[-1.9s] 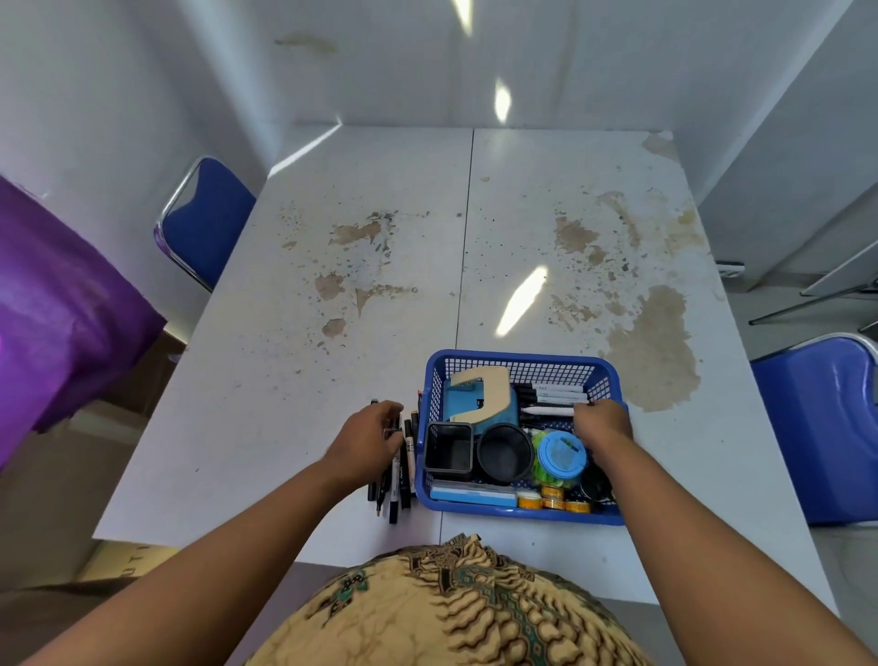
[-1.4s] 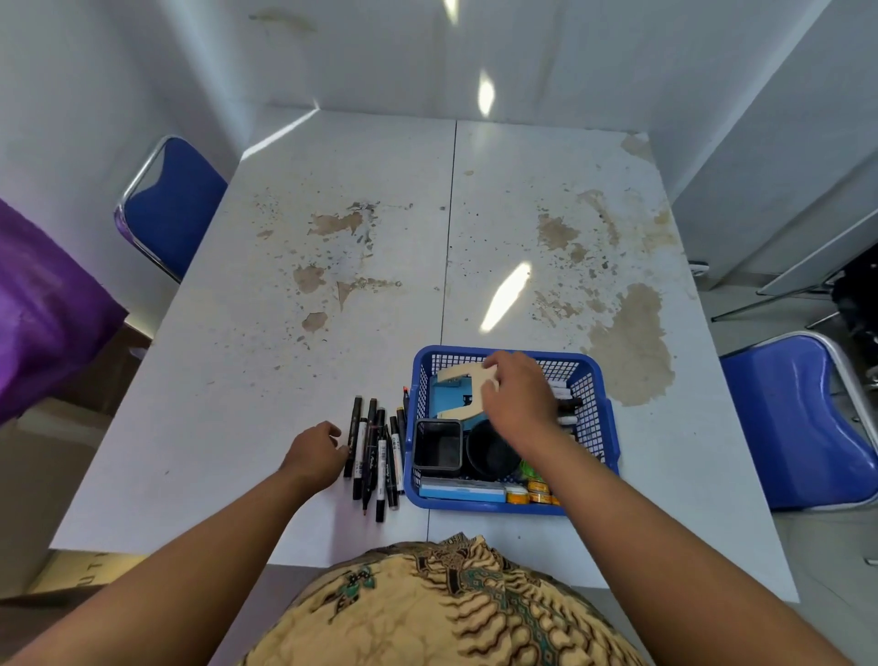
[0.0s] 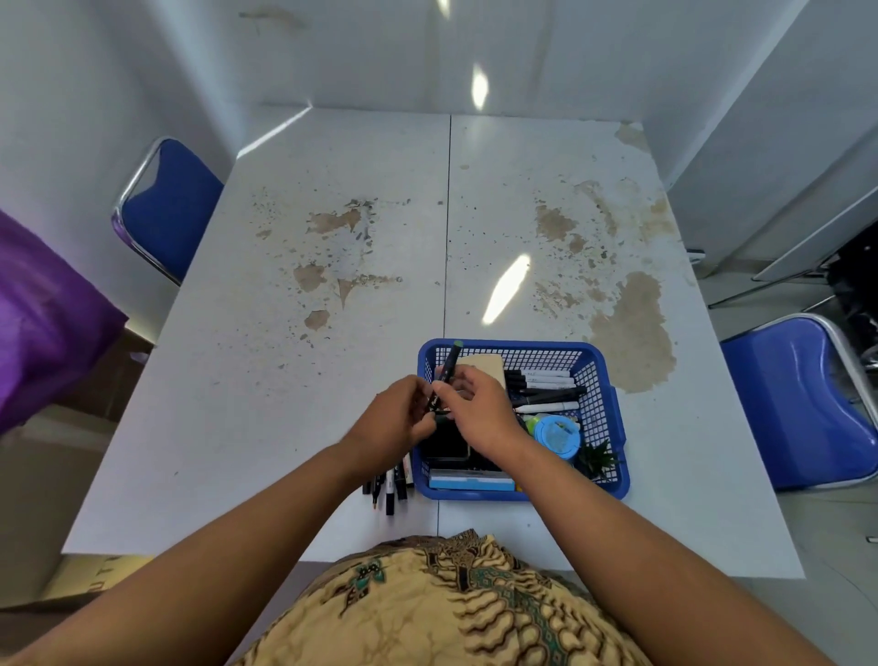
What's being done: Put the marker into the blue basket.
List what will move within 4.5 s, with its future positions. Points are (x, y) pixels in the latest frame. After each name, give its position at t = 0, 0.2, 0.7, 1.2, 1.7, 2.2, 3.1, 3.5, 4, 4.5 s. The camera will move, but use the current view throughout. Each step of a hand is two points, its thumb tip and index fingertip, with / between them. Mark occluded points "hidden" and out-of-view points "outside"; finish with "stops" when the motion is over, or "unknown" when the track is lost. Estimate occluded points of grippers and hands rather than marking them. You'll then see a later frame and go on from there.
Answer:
black marker with green end: (446, 375) (482, 373) (553, 385) (546, 379) (544, 375) (544, 375) (544, 375) (544, 375) (544, 375) hidden
white marker with black cap: (368, 452) (368, 452) (368, 452) (368, 452) (368, 452) (365, 457) (409, 401) (505, 386) (549, 387) (548, 385)
left hand: (435, 417)/(433, 400) (440, 416)/(440, 385) (427, 446)/(424, 393) (426, 444)/(423, 397) (361, 448)/(352, 434) (360, 451)/(358, 453) (407, 421)/(405, 412) (434, 423)/(436, 386) (427, 450)/(427, 412) (420, 451)/(425, 421)
right hand: (434, 381)/(435, 380) (483, 363)/(486, 361) (574, 375)/(566, 385) (562, 382)/(562, 382) (421, 438)/(421, 397) (419, 448)/(418, 400) (420, 403)/(420, 396) (521, 367)/(509, 370) (563, 389)/(562, 385) (542, 367)/(540, 348)

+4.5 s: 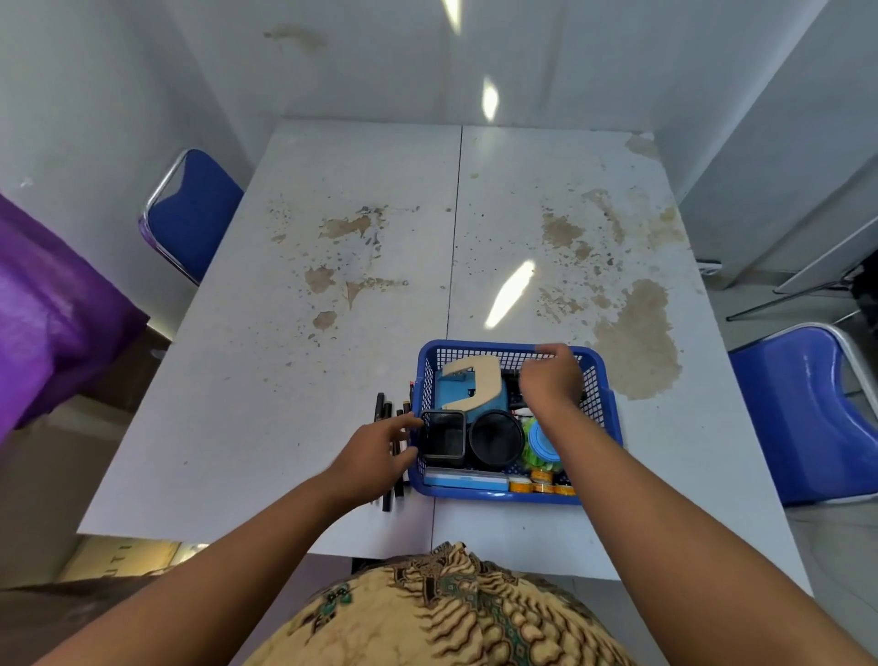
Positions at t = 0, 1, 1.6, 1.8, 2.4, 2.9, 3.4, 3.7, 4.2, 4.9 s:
black marker with reddish end: hidden (373, 461) (402, 404) (440, 387) (549, 396) (536, 390) (536, 390) (536, 390) hidden hidden
black marker: (375, 418) (375, 418) (375, 418) (375, 418) (375, 418) (375, 418) (375, 418) (375, 418) (371, 428) (379, 387)
left hand: (413, 447)/(420, 418) (377, 458)/(367, 458) (399, 419)/(398, 415) (431, 405)/(430, 399) (435, 428)/(437, 396) (425, 442)/(430, 399) (373, 447)/(366, 431) (373, 444)/(363, 437) (380, 443)/(367, 447) (379, 412)/(373, 400)
right hand: (537, 368)/(535, 349) (416, 444)/(404, 407) (401, 407)/(403, 405) (429, 381)/(431, 391) (568, 387)/(576, 388) (559, 381)/(556, 375) (413, 440)/(408, 395) (409, 444)/(404, 394) (407, 441)/(405, 391) (399, 398)/(408, 380)

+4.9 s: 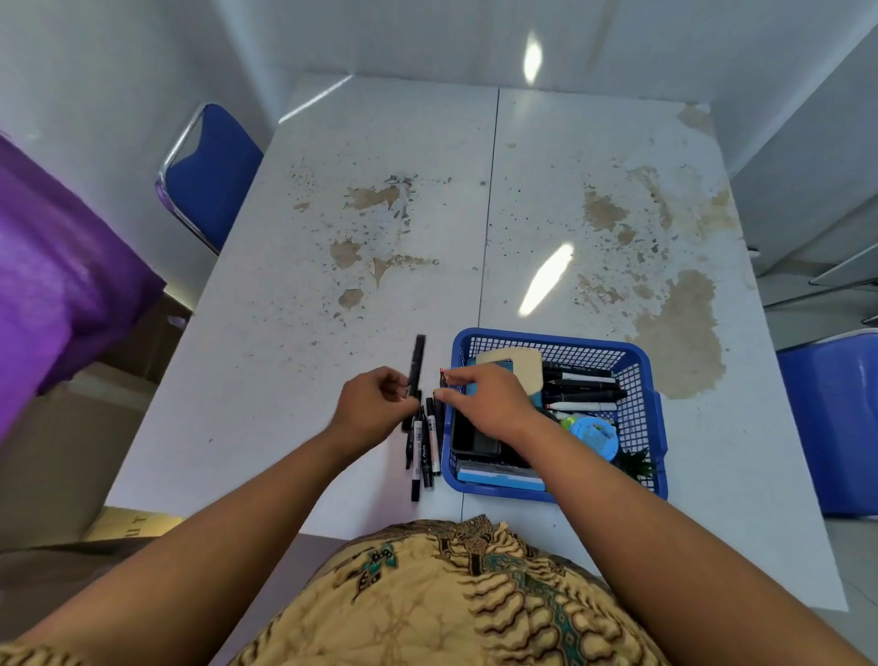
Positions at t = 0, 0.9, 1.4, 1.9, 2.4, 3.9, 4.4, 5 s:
black marker: (414, 378) (583, 373) (585, 373) (585, 373) (585, 373) hidden hidden hidden
white marker with black cap: (416, 459) (416, 459) (416, 459) (416, 459) (418, 458) (574, 388) (585, 391) (585, 391)
black marker: (410, 439) (410, 439) (410, 439) (410, 439) (410, 439) (410, 439) (410, 439) (411, 421)
left hand: (414, 405)/(408, 392) (472, 417)/(475, 376) (421, 407)/(433, 393) (415, 435)/(401, 435) (430, 445)/(412, 453) (470, 403)/(471, 374) (429, 421)/(433, 397) (415, 440)/(399, 445)
right hand: (437, 392)/(444, 371) (604, 376)/(592, 378) (521, 365)/(513, 357) (448, 450)/(441, 403) (449, 448)/(441, 404) (582, 386)/(587, 382) (447, 419)/(443, 380) (447, 433)/(446, 385)

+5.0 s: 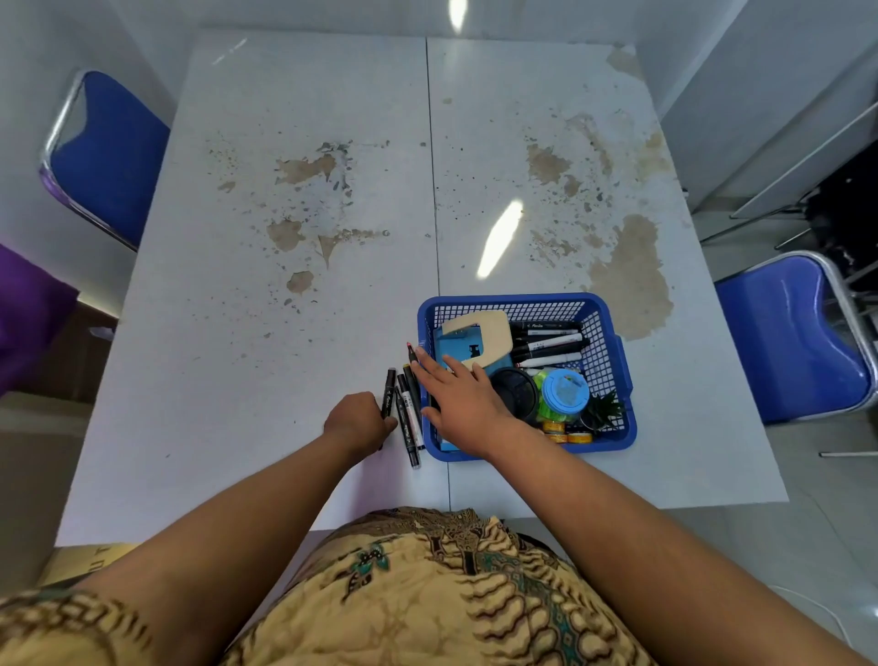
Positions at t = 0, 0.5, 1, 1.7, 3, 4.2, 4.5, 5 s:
black marker: (387, 401) (388, 368) (482, 345) (559, 349) hidden hidden hidden hidden
black marker: (407, 430) (407, 430) (407, 430) (407, 430) (377, 431) (554, 292) (553, 331) hidden
left hand: (392, 418)/(377, 427) (383, 386)/(383, 388) (442, 387)/(438, 360) (443, 418)/(436, 369) (394, 447)/(372, 444) (462, 336)/(457, 327) (431, 369)/(414, 355) (430, 371)/(418, 373)
right hand: (424, 407)/(417, 359) (419, 396)/(417, 357) (485, 326)/(483, 327) (570, 340)/(562, 341) (432, 415)/(428, 366) (584, 294)/(572, 300) (585, 316)/(576, 325) (567, 325)/(570, 310)

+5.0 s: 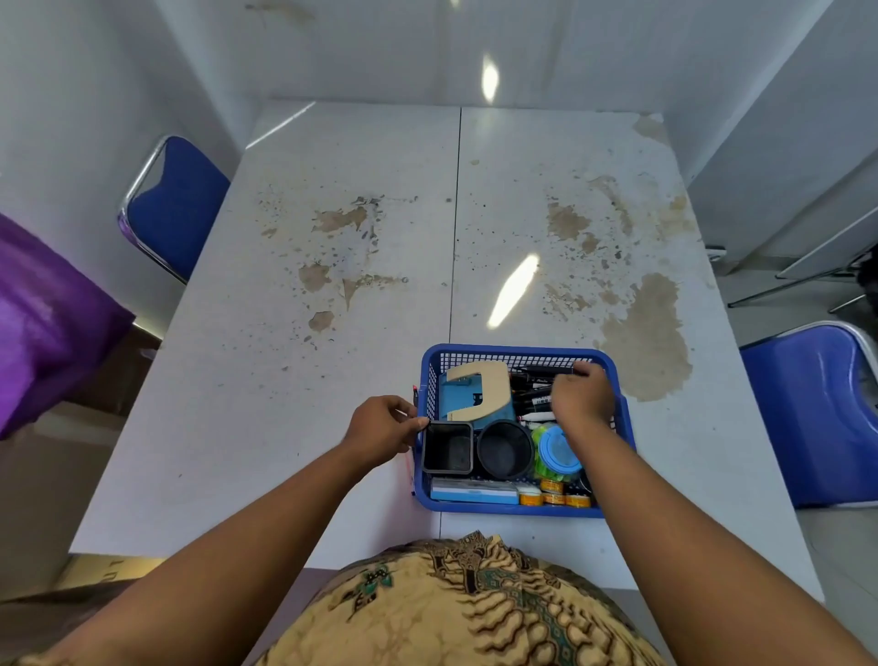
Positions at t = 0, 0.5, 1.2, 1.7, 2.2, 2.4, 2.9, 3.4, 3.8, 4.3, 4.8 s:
white marker with black cap: hidden (410, 455) (375, 431) (444, 388) (556, 383) stops
black marker with yellow end: (410, 438) (410, 438) (410, 438) hidden hidden hidden hidden (412, 444) (373, 465) (411, 392) (446, 378)
left hand: (427, 417)/(416, 417) (399, 449)/(406, 431) (365, 432)/(363, 426) (427, 410)/(425, 381) (435, 431)/(424, 380) (433, 431)/(422, 380) (407, 434)/(412, 413) (400, 448)/(425, 421) (372, 455)/(376, 451) (404, 403)/(406, 398) (433, 373)/(435, 372)
right hand: (568, 381)/(573, 366) (414, 445)/(416, 399) (416, 443)/(415, 400) (472, 367)/(464, 378) (592, 368)/(574, 392) (574, 377)/(570, 386) (501, 392)/(494, 369) (432, 452)/(429, 400) (426, 457)/(419, 413) (426, 405)/(436, 382) (470, 396)/(470, 385)

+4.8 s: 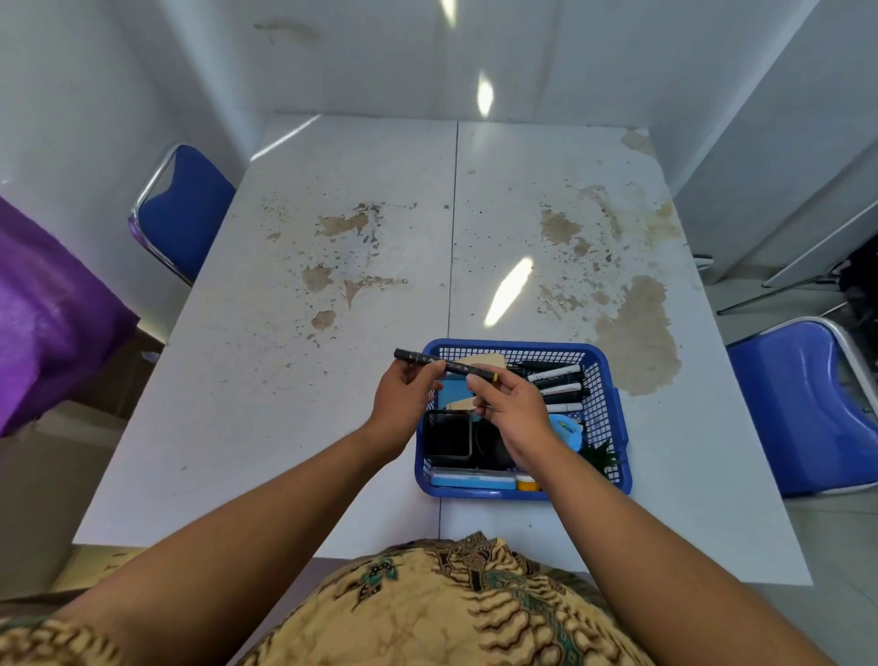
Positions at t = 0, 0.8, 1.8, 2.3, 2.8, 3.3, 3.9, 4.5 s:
black marker with yellow end: (447, 365) (563, 385) (549, 370) (549, 370) (549, 370) hidden hidden hidden
black marker with orange tip: hidden hidden (408, 431) (399, 391) (427, 381) (567, 369) (541, 372) (541, 372)
left hand: (435, 360)/(436, 360) (428, 397)/(420, 383) (409, 423)/(414, 408) (388, 390)/(387, 384) (421, 382)/(422, 373) (444, 410)/(434, 392) (440, 414)/(429, 390) (430, 413)/(425, 386)
right hand: (470, 382)/(470, 372) (576, 373)/(569, 383) (424, 435)/(421, 389) (430, 415)/(436, 383) (439, 385)/(438, 379) (588, 364)/(577, 374) (575, 388)/(566, 401) (596, 404)/(607, 365)

